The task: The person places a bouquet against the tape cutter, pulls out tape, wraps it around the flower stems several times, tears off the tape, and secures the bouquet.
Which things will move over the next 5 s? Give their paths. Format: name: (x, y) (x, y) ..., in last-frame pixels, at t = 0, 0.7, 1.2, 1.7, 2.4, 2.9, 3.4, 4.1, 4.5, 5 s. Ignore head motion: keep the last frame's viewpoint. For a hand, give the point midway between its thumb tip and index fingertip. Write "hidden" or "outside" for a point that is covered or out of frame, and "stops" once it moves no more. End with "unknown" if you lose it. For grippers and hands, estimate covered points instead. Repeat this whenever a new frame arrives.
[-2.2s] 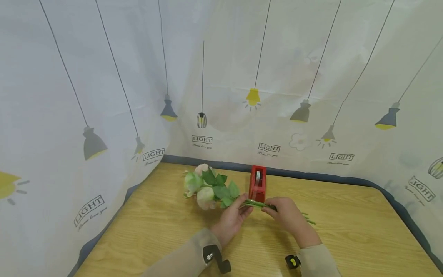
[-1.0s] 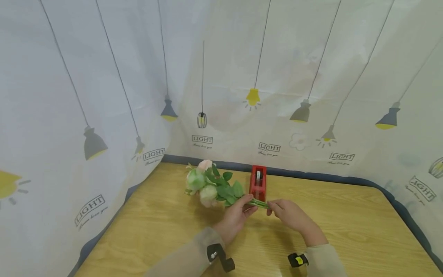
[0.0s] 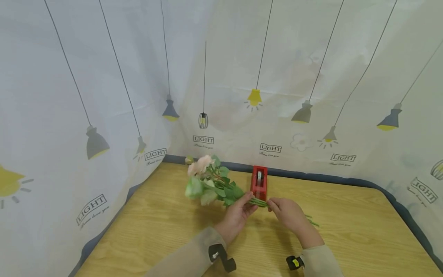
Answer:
bouquet of pink and pale green flowers: (221, 188) (219, 191) (220, 190) (220, 188) (220, 189) (219, 192) (217, 195) stops

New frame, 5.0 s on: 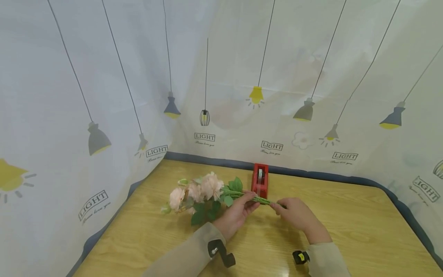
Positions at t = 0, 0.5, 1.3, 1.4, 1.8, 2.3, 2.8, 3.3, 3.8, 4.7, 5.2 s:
bouquet of pink and pale green flowers: (217, 195) (217, 193) (219, 191) (219, 191) (221, 189) (221, 189) (221, 190) (221, 191) (223, 190) (222, 185) (220, 186)

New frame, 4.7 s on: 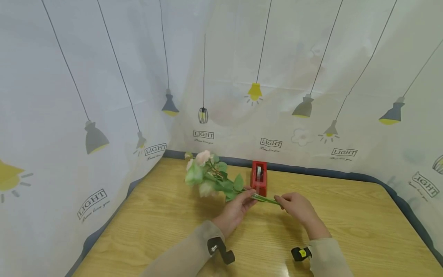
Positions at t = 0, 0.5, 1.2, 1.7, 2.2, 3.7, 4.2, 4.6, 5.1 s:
right hand: (276, 200) (275, 198) (274, 197) (273, 198) (274, 202) (270, 200) (270, 201) (271, 198) (273, 209)

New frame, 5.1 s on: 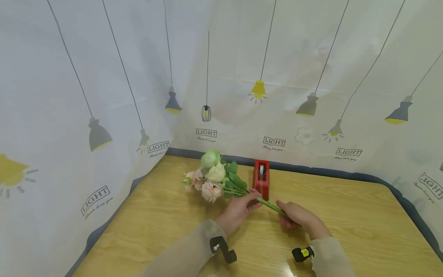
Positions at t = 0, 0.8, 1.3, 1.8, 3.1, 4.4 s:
right hand: (276, 208) (275, 200) (275, 198) (275, 195) (281, 205) (276, 193)

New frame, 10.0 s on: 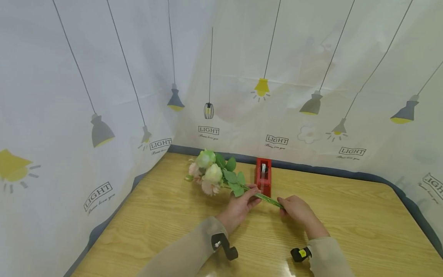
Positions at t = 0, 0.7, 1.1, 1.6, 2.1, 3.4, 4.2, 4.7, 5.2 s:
bouquet of pink and pale green flowers: (226, 178) (224, 175) (221, 174) (219, 181) (217, 189) (220, 192) (224, 184) stops
right hand: (278, 203) (277, 195) (275, 194) (277, 191) (278, 192) (274, 195) (273, 196) (269, 192) (262, 189)

